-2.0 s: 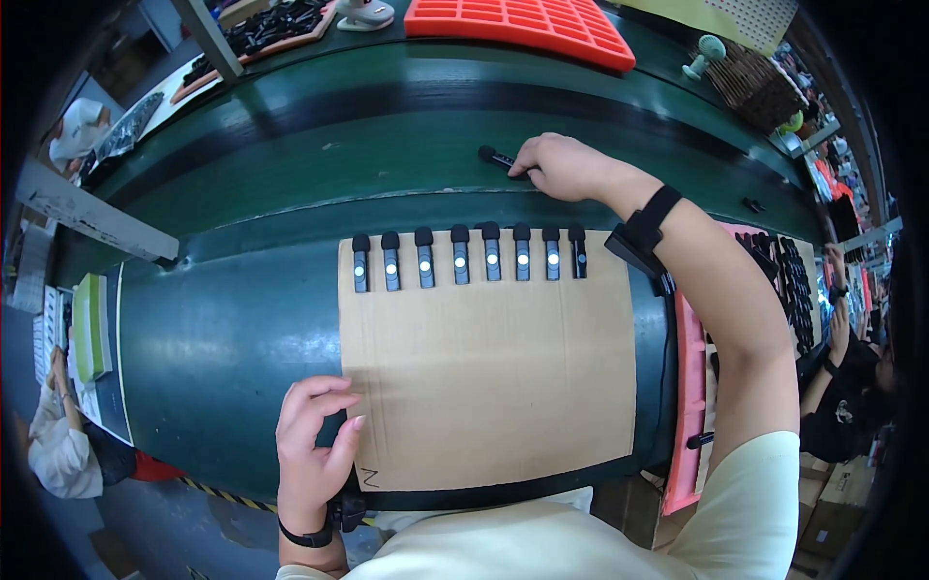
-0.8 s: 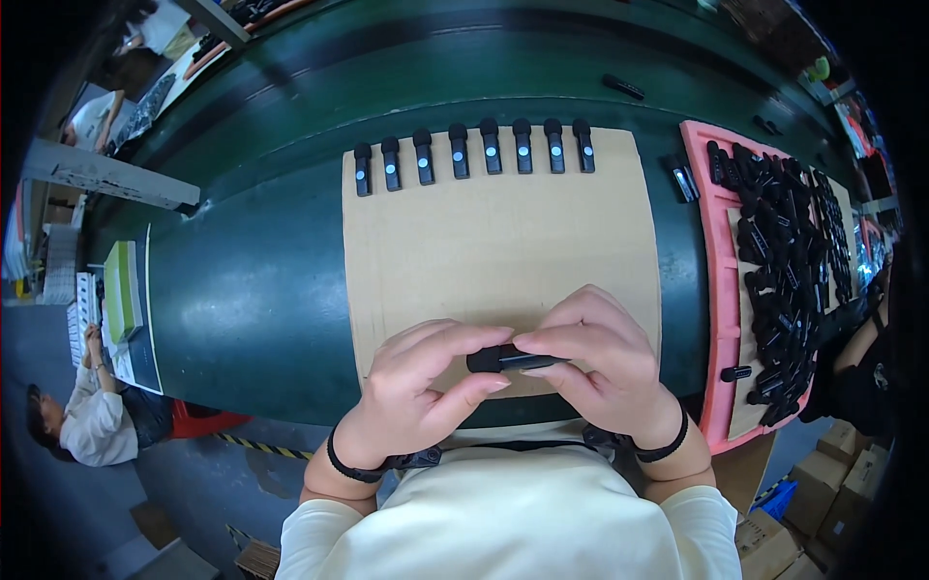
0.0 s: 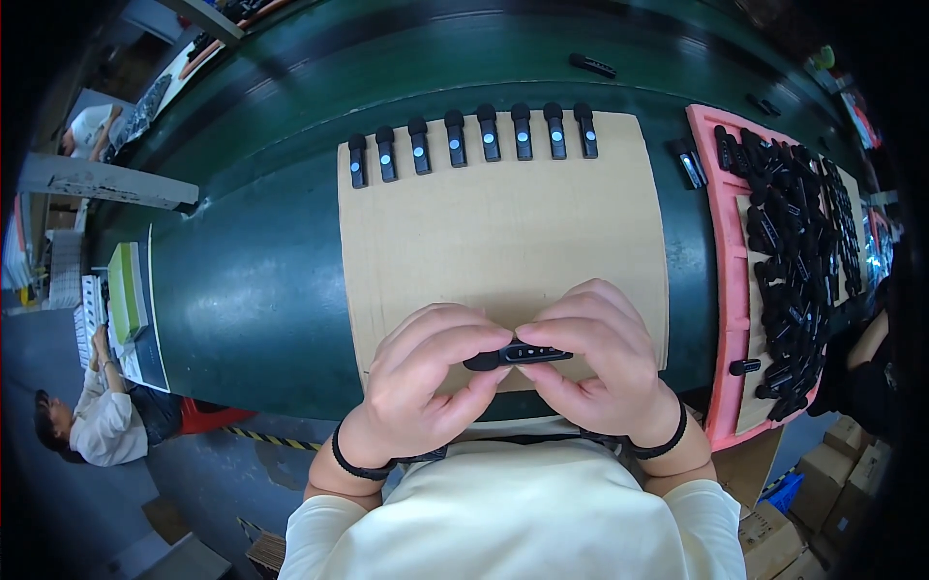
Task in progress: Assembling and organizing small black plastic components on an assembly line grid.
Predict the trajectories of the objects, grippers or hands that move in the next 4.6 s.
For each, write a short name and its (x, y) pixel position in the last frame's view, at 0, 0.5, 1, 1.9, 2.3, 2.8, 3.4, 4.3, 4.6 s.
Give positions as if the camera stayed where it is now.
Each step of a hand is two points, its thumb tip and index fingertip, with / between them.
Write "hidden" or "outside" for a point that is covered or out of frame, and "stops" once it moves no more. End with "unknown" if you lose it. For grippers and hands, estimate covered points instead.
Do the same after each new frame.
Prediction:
small black microphone: (518, 355) (521, 359) (523, 379) (623, 141) (618, 135) stops
small black microphone: (592, 65) (592, 65) (592, 65) (592, 65) (592, 65) (592, 65) (398, 74) (445, 362) (483, 365)
left hand: (501, 369)/(500, 333) (504, 365)/(500, 332) (500, 376)/(511, 353) (408, 349)/(398, 332) (386, 338)/(376, 318) (382, 331)/(369, 312) (366, 331)/(352, 310) (452, 372)/(442, 339) (474, 377)/(460, 344)
right hand: (527, 361)/(528, 332) (525, 368)/(529, 349) (537, 351)/(534, 314) (618, 122)/(618, 113) (612, 116)/(613, 113) (599, 95)/(603, 95) (469, 82)/(462, 86) (488, 375)/(472, 335) (504, 376)/(494, 340)

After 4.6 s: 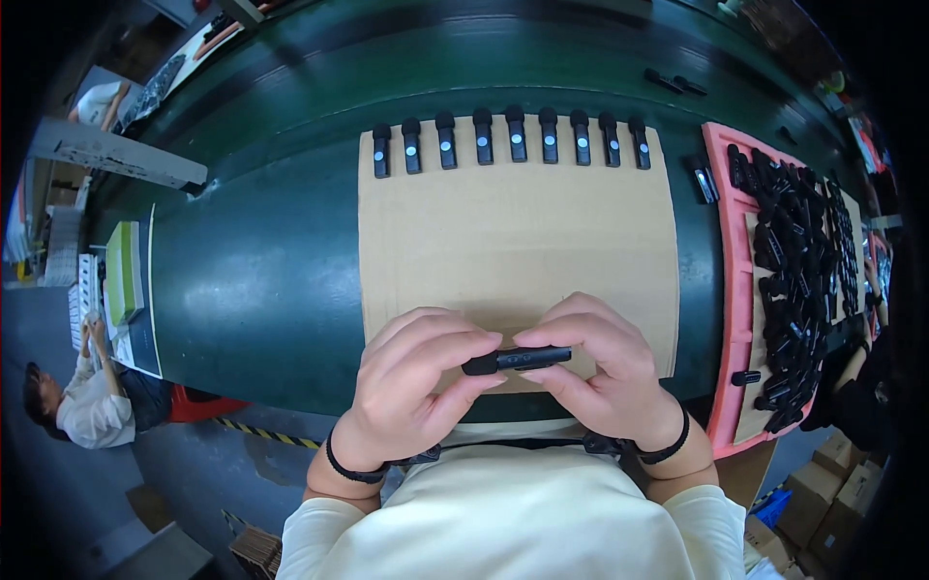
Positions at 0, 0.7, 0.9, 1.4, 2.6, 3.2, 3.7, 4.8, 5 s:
small black microphone: (517, 360) (526, 352) (524, 354) (517, 357) (439, 320) (379, 217) (381, 208) stops
small black microphone: (663, 81) (663, 81) (663, 81) (663, 81) (663, 81) (663, 81) (663, 81) (464, 72) (460, 74)
small black microphone: (691, 86) (691, 86) (691, 86) (691, 86) (691, 86) (691, 86) (691, 86) (502, 61) (497, 62)
left hand: (497, 374)/(487, 339) (500, 367)/(507, 333) (498, 367)/(507, 336) (499, 366)/(504, 336) (431, 334)/(435, 309) (375, 247)/(376, 224) (382, 247)/(381, 219) (428, 69)/(431, 55) (440, 77)/(443, 65)
right hand: (526, 374)/(522, 336) (526, 365)/(535, 331) (524, 367)/(534, 335) (527, 365)/(532, 340) (539, 362)/(528, 335) (574, 328)/(568, 302) (572, 331)/(566, 305) (516, 63)/(519, 53) (511, 70)/(511, 57)

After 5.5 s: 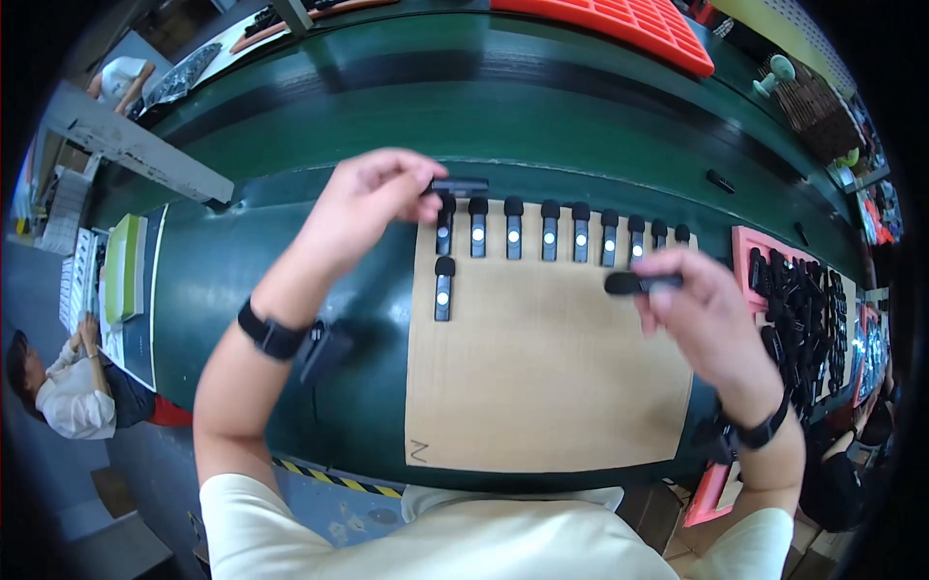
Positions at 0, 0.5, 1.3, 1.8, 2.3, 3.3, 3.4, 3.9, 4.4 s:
small black microphone: (454, 186) (525, 448) (536, 442) (534, 448) (535, 448) (547, 448) (549, 451) (498, 462) (461, 412)
small black microphone: (643, 283) (625, 446) (624, 436) (625, 446) (624, 446) (587, 445) (577, 454) (563, 458) (563, 430)
left hand: (433, 183)/(442, 175) (510, 458)/(508, 429) (525, 449)/(532, 423) (523, 456)/(529, 435) (525, 459)/(531, 436) (530, 449)/(544, 436) (531, 450)/(544, 438) (498, 458)/(507, 450) (454, 413)/(461, 397)
right hand: (648, 296)/(639, 273) (606, 454)/(619, 428) (601, 440)/(614, 415) (601, 449)/(614, 425) (603, 447)/(614, 426) (586, 449)/(590, 433) (575, 449)/(578, 435) (577, 458)/(596, 446) (581, 433)/(601, 409)

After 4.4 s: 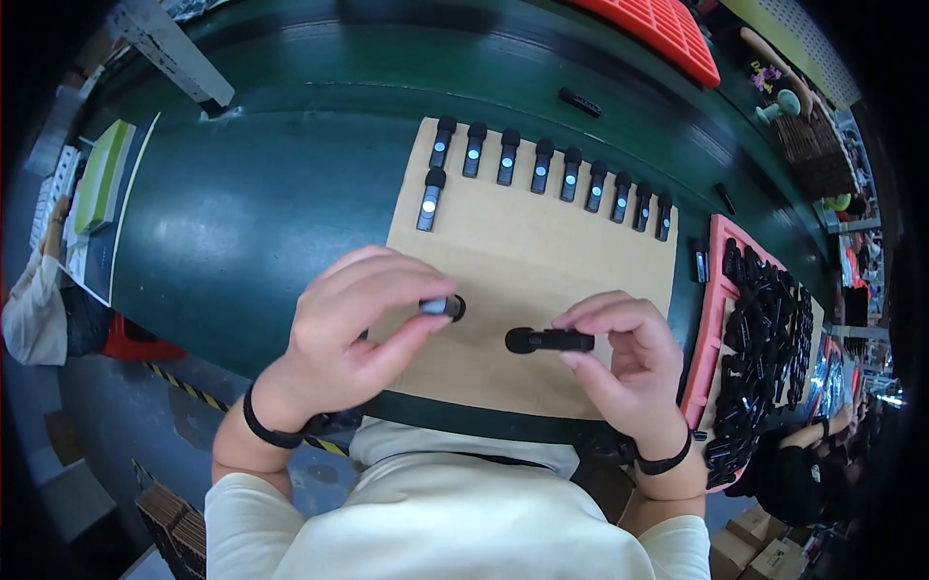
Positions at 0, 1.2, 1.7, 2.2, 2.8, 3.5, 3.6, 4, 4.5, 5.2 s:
small black microphone: (443, 307) (470, 204) stops
small black microphone: (550, 341) (506, 210) stops
small black microphone: (579, 103) (579, 103) (579, 103) (488, 72) (410, 82) (514, 376) (516, 376) (522, 372) (521, 373) (530, 374)
small black microphone: (726, 199) (726, 199) (726, 199) (679, 157) (706, 225) (633, 385) (633, 386) (631, 374) stops
left hand: (431, 317)/(446, 289) (452, 255)/(463, 238) (407, 127)/(413, 109) (472, 75)/(476, 65) (354, 107)/(370, 96) (494, 392)/(497, 359) (496, 392)/(500, 361) (489, 386)/(504, 355) (489, 389)/(499, 361) (501, 385)/(511, 359)
right hand: (561, 360)/(586, 330) (506, 264)/(501, 242) (649, 212)/(652, 194) (676, 177)/(681, 162) (706, 263)/(699, 247) (571, 397)/(590, 367) (569, 397)/(590, 368) (569, 391)/(590, 362) (567, 390)/(584, 361) (575, 394)/(594, 365)

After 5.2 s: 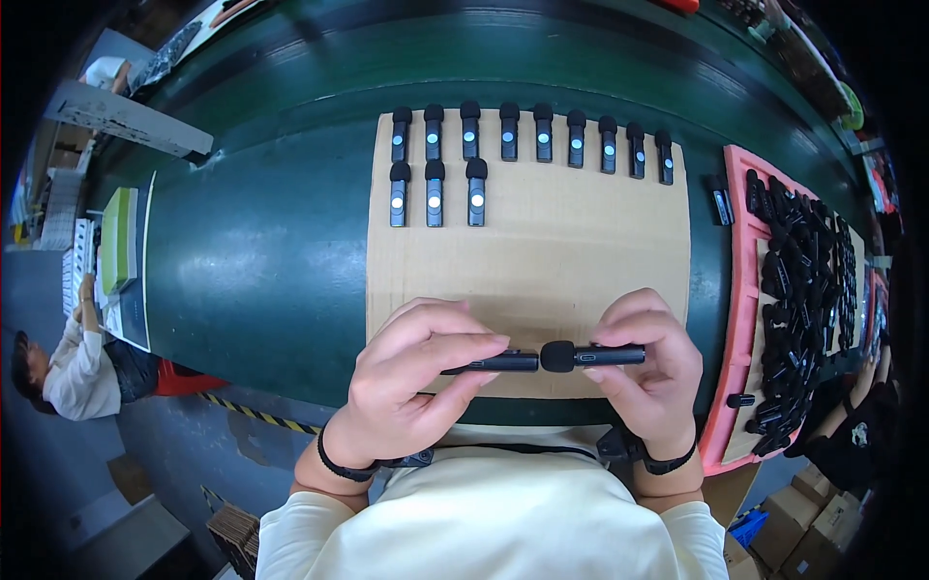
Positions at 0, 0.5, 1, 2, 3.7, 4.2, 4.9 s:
small black microphone: (491, 362) (512, 367) (517, 373) (512, 206) (510, 191) stops
small black microphone: (592, 355) (556, 371) (544, 379) (552, 210) (545, 193) stops
small black microphone: hidden hidden hidden hidden (534, 357) (482, 344) (473, 344)
small black microphone: hidden hidden hidden hidden (565, 362) (541, 353) (606, 346)
left hand: (488, 373)/(490, 345) (506, 377)/(513, 346) (502, 376)/(517, 351) (498, 265)/(505, 248) (495, 360)/(480, 327) (465, 351)/(449, 313) (474, 359)/(459, 331)
right hand: (577, 374)/(588, 340) (538, 384)/(548, 343) (532, 381)/(543, 354) (561, 253)/(559, 234) (572, 383)/(566, 339) (531, 375)/(543, 335) (590, 366)/(601, 331)

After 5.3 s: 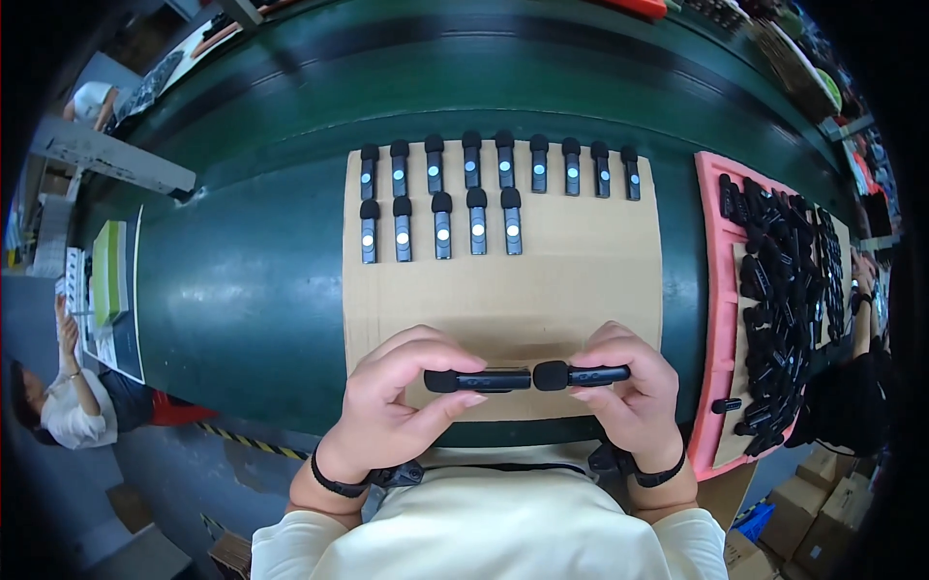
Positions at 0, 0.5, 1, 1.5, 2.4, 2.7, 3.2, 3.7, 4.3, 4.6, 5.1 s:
small black microphone: (478, 380) (480, 383) (477, 383) (478, 387) (507, 388) (510, 388) (494, 374) (495, 371) (509, 369) (577, 240) (571, 232)
small black microphone: (581, 376) (577, 376) (581, 376) (582, 380) (541, 383) (535, 391) (559, 256) (544, 236) (543, 223) stops
left hand: (478, 395)/(474, 362) (479, 397)/(479, 364) (477, 395)/(476, 364) (478, 398)/(476, 369) (493, 391)/(501, 369) (496, 390)/(505, 370) (478, 381)/(496, 355) (482, 382)/(490, 357) (502, 384)/(493, 351) (481, 374)/(471, 339) (467, 371)/(463, 346)
right hand: (565, 394)/(575, 363) (563, 393)/(575, 361) (563, 390)/(574, 358) (562, 394)/(571, 362) (544, 397)/(536, 363) (533, 398)/(536, 374) (577, 278)/(576, 256) (560, 278)/(555, 261) (526, 385)/(519, 351) (582, 269)/(584, 245) (583, 274)/(582, 253)

